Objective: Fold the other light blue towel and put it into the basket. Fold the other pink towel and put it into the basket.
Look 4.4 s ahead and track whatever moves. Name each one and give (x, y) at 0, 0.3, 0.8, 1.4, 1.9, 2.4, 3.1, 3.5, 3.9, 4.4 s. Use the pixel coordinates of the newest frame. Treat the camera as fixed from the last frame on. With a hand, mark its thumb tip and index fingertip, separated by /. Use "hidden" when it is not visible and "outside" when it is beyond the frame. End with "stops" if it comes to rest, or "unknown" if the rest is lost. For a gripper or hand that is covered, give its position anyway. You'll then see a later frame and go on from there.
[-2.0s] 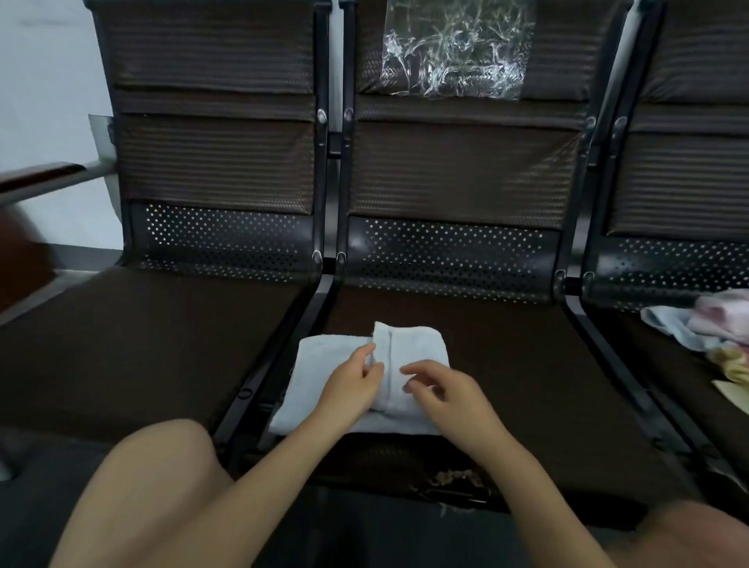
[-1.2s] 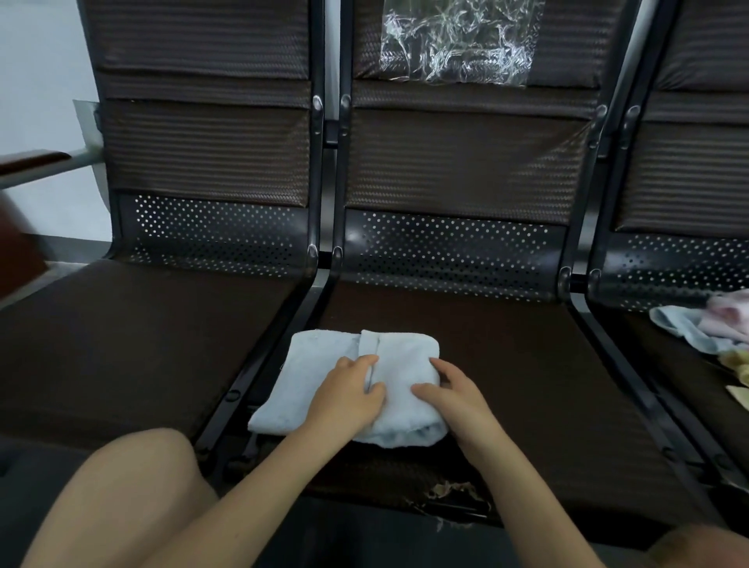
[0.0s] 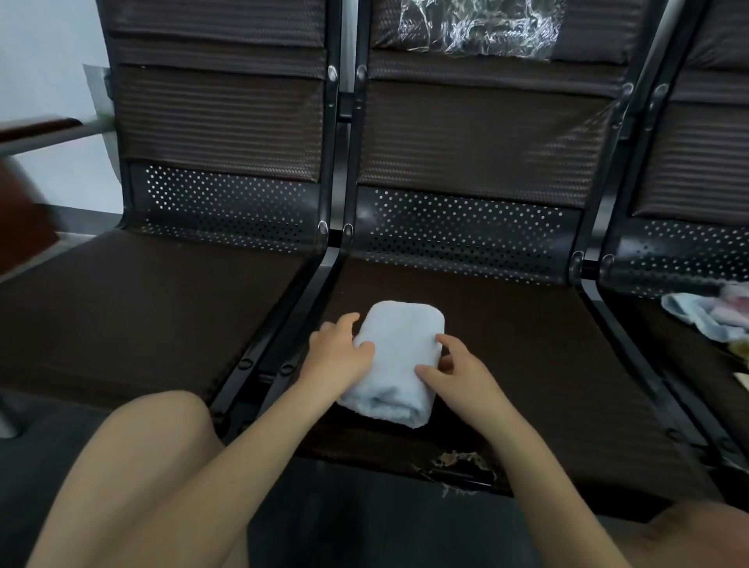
light blue towel: (397, 362) (398, 360) (387, 358) outside outside outside outside outside outside hidden
left hand: (363, 339)/(356, 310) (390, 336)/(369, 312) (372, 321)/(364, 290) outside outside outside outside outside outside (140, 310)/(150, 279)
right hand: (415, 362)/(431, 330) (420, 343)/(445, 330) (398, 325)/(417, 289) outside/(4, 279) outside outside outside outside outside (188, 312)/(174, 297)

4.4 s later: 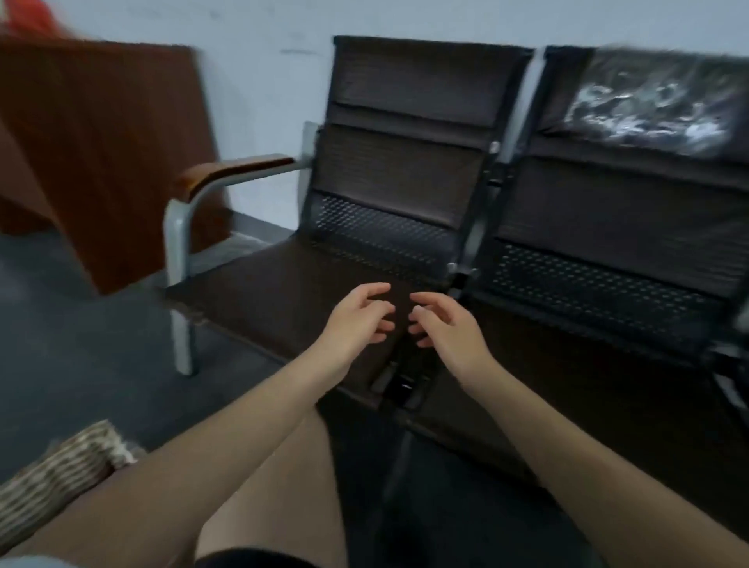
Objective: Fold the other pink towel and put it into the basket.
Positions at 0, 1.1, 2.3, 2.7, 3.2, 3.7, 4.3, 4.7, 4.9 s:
coral pink towel: hidden outside outside (564, 399) (539, 393) (532, 422) (527, 420) (544, 411) (547, 423)
left hand: (380, 303)/(383, 284) outside outside (555, 342)/(560, 330) (537, 333)/(553, 323) (498, 358)/(500, 346) (487, 322)/(500, 312) (497, 355)/(510, 328) (478, 382)/(499, 352)
right hand: (407, 311)/(398, 299) outside outside (619, 364)/(613, 354) (583, 376)/(575, 363) (574, 392)/(568, 381) (557, 393)/(550, 373) (644, 368)/(639, 343) (670, 391)/(661, 365)

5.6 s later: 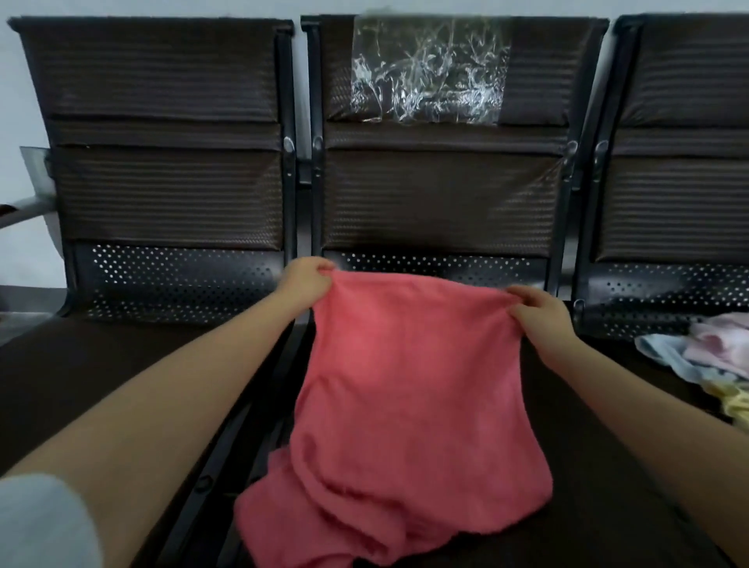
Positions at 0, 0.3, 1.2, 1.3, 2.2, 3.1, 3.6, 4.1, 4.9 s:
coral pink towel: (410, 416) (399, 442) (381, 448) (375, 450) (385, 439) (385, 429) (398, 420) stops
left hand: (327, 282)/(331, 270) (333, 369)/(330, 352) (351, 430)/(364, 418) (330, 387)/(350, 382) (365, 421)/(340, 383) (307, 364)/(319, 334) (312, 406)/(298, 381) (311, 419)/(307, 377) (314, 454)/(336, 412)
right hand: (511, 310)/(508, 288) (512, 376)/(517, 362) (481, 464)/(460, 444) (483, 421)/(466, 405) (472, 428)/(477, 397) (519, 350)/(515, 330) (488, 423)/(484, 399) (475, 461)/(461, 391) (468, 463)/(444, 410)

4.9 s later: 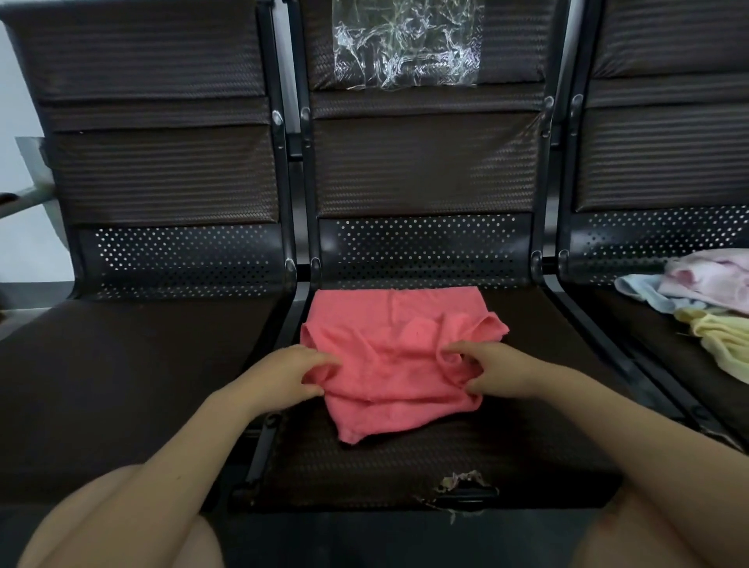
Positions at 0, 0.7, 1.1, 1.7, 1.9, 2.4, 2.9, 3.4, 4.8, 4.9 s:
coral pink towel: (396, 360) (403, 362) (401, 361) (397, 358) (396, 353) (406, 349) (409, 348) (402, 341) (408, 422) (408, 424)
left hand: (325, 391)/(342, 356) (329, 351)/(311, 324) (402, 421)/(406, 383) (383, 381)/(404, 377) (394, 384)/(401, 377) (321, 345)/(340, 333) (304, 328)/(310, 310) (303, 321)/(303, 310) (304, 470)/(323, 440) (304, 447)/(322, 437)
right hand: (464, 388)/(440, 348) (500, 354)/(501, 335) (462, 347)/(460, 319) (431, 423)/(411, 389) (445, 378)/(425, 388) (504, 352)/(477, 355) (496, 359)/(482, 344) (482, 317)/(481, 325) (500, 397)/(482, 377) (505, 389)/(484, 364)

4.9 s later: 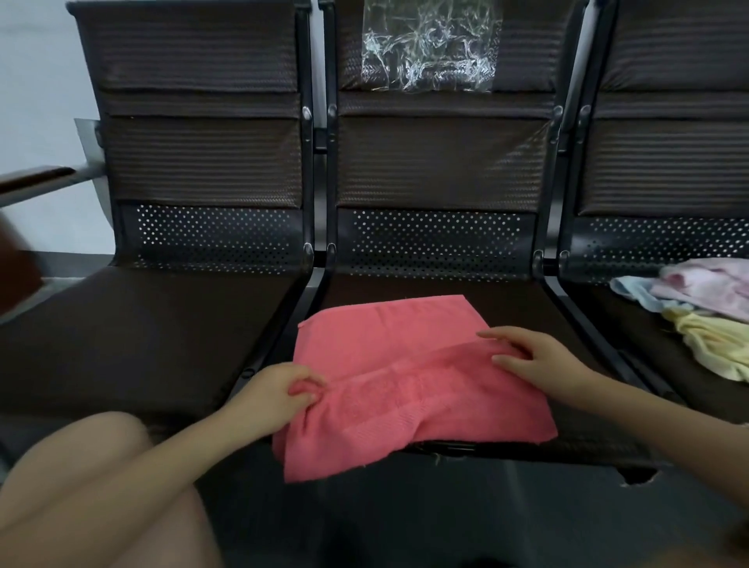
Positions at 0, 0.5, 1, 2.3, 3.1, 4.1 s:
coral pink towel: (405, 381) (395, 365) (390, 373) (396, 380) (394, 360) (419, 208)
left hand: (314, 393)/(330, 384) (302, 301)/(315, 294) (300, 312)/(312, 309) (307, 323)/(313, 311) (337, 290)/(346, 275) outside
right hand: (492, 358)/(475, 336) (479, 299)/(461, 292) (455, 290)/(446, 286) (449, 305)/(446, 297) (508, 286)/(494, 276) (603, 49)/(590, 21)

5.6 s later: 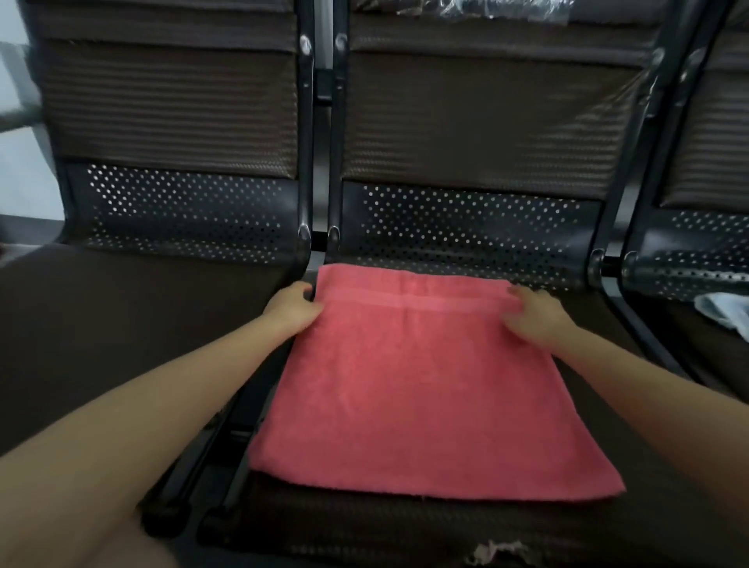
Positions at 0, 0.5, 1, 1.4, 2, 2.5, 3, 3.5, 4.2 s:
coral pink towel: (424, 384) (430, 381) (423, 389) (423, 394) (428, 396) (422, 361) (424, 353) (431, 362) (440, 387)
left hand: (322, 301)/(310, 283) (308, 411)/(296, 364) (260, 436)/(266, 379) (270, 448)/(270, 399) (379, 469)/(388, 423) (384, 403)/(400, 378) (323, 350)/(346, 341) (290, 381)/(319, 357) (271, 403)/(292, 374)
right hand: (505, 313)/(510, 289) (545, 439)/(547, 392) (568, 453)/(550, 425) (572, 478)/(553, 461) (473, 515)/(458, 479) (456, 422)/(456, 406) (532, 374)/(520, 364) (560, 400)/(538, 372) (600, 424)/(573, 390)

